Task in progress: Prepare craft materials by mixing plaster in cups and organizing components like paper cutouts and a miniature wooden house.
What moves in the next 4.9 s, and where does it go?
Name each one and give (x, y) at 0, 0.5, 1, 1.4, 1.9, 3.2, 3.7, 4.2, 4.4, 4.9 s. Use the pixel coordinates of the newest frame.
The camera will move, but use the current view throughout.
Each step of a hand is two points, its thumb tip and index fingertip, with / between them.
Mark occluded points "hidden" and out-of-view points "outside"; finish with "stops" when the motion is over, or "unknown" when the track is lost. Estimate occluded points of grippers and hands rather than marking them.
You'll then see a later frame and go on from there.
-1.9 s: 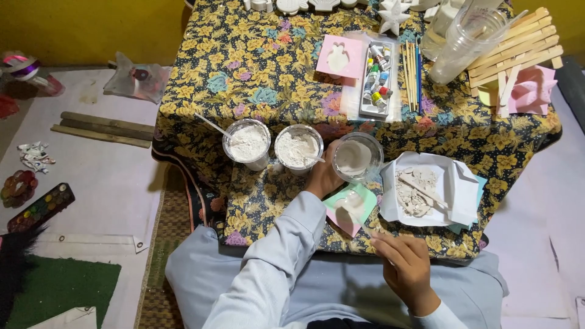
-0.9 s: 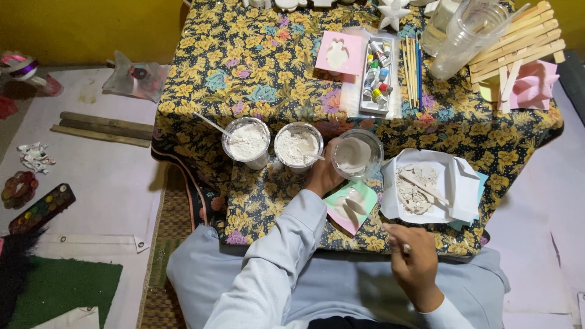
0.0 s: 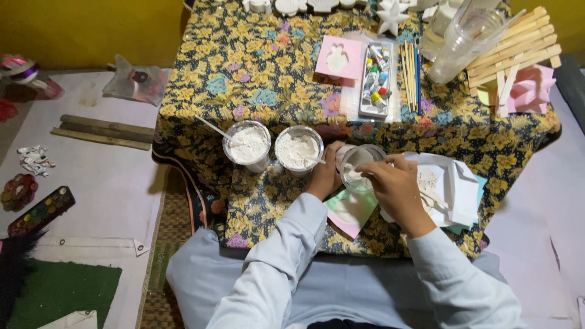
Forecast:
plastic spoon coated in plaster: (353, 175) (356, 175) (360, 176) (383, 181) (372, 207) (353, 172) (353, 169) (354, 173) (353, 173) (379, 182)
left hand: (347, 170)/(341, 145) (348, 173)/(342, 146) (346, 171)/(344, 147) (348, 173)/(345, 145) (339, 143)/(348, 148) (352, 168)/(347, 142) stops
right hand: (365, 171)/(358, 168) (372, 170)/(362, 170) (374, 172)/(366, 173) (433, 172)/(419, 174) (405, 233)/(401, 228) (360, 173)/(356, 170) (365, 173)/(362, 177) (373, 180)/(363, 185) (366, 179)/(359, 181) (430, 184)/(414, 186)

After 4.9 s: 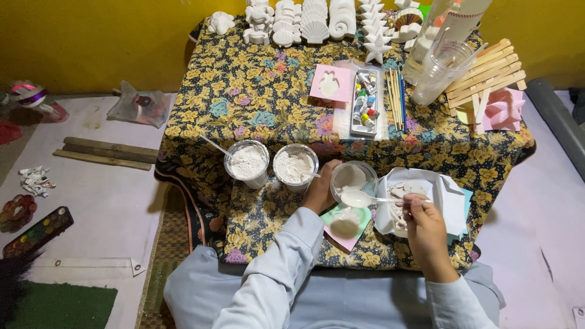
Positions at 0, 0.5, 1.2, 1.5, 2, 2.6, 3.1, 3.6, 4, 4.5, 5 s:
clear plastic cup of wet plaster: (354, 182) (349, 176) (347, 177) (351, 184) (350, 175) (352, 181) (334, 213) (133, 136) (210, 205) (252, 202) (253, 209)
plastic spoon coated in plaster: (370, 199) (362, 224) (355, 238) (374, 199) (350, 192) (341, 194) (325, 234) (83, 182) (183, 213) (237, 213) (238, 221)
left hand: (344, 190)/(340, 164) (333, 160)/(341, 162) (336, 164)/(343, 164) (338, 170)/(342, 161) (339, 161)/(347, 162) (341, 179)/(345, 167) (315, 189)/(335, 191) (206, 147)/(162, 129) (250, 210)/(219, 199) (278, 226)/(237, 214) (320, 229)/(312, 214)
right hand: (417, 199)/(402, 202) (396, 249)/(385, 245) (383, 254)/(376, 249) (402, 229)/(395, 222) (405, 224)/(409, 208) (369, 254)/(364, 247) (360, 254)/(368, 252) (357, 253)/(362, 247) (355, 253)/(361, 248) (358, 257)/(362, 249) (438, 200)/(456, 185)

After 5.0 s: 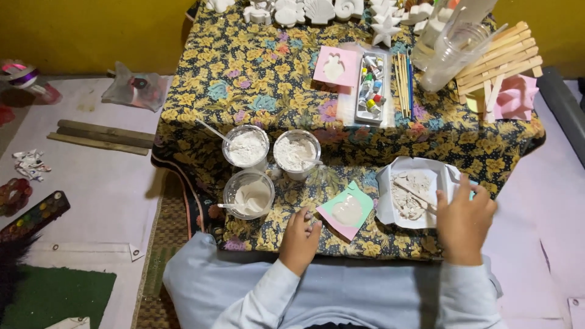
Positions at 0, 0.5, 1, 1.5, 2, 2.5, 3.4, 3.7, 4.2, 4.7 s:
white paper tray with plaster scraps: (419, 193) (425, 195) (442, 202) stops
left hand: (318, 222)/(309, 206) (320, 219)/(317, 207) (322, 220)/(315, 213) (312, 204)/(313, 201) (315, 201)/(314, 197) (317, 198)/(316, 191) (317, 202)/(318, 190) (316, 200)/(318, 186) stops
right hand: (439, 194)/(458, 179) (465, 195)/(472, 182) (367, 218)/(362, 192) (364, 205)/(363, 191) (361, 193)/(363, 183) (363, 198)/(364, 181) (366, 197)/(369, 178) stops

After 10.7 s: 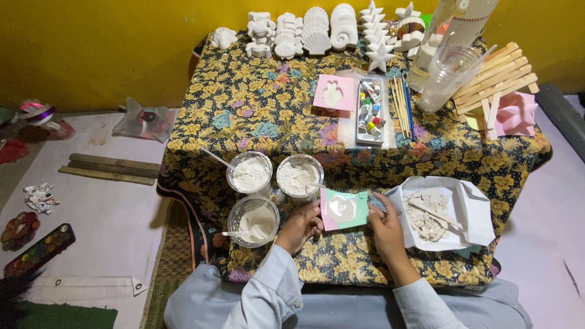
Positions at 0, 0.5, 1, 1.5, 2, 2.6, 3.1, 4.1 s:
pink and green silicone mold: (344, 209) (342, 211) (346, 208) (338, 204) (340, 204) (344, 194) stops
left hand: (318, 210)/(320, 203) (319, 210)/(322, 204) (323, 215)/(325, 200) (319, 214)/(317, 203) (324, 212)/(320, 209) (324, 202)/(323, 198) stops
right hand: (375, 211)/(378, 192) (372, 212)/(375, 195) (360, 238)/(378, 210) (356, 196)/(357, 194) (358, 203)/(355, 201) (361, 198)/(360, 195) (364, 199)/(362, 192) (366, 202)/(361, 195)

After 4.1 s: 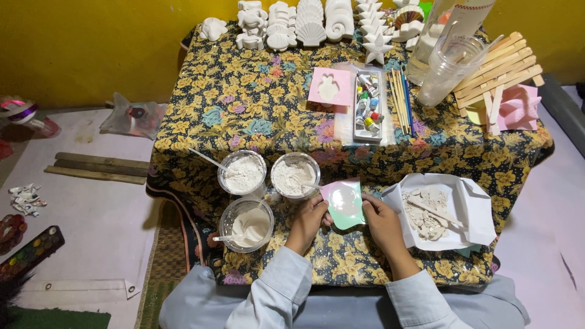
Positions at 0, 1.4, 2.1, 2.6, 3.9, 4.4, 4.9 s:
pink and green silicone mold: (344, 202) (347, 201) (338, 213) stops
popsicle-stick fan: (497, 71) (497, 71) (495, 72) hidden (419, 205) (407, 214) (404, 207)
left hand: (326, 201)/(326, 196) (325, 198)/(325, 193) (324, 198)/(326, 194) (326, 200)/(327, 194) (333, 213)/(341, 199) (330, 207)/(332, 196) (330, 206)/(332, 199)
right hand: (366, 201)/(360, 194) (369, 214)/(370, 202) (492, 112)/(494, 115) unknown

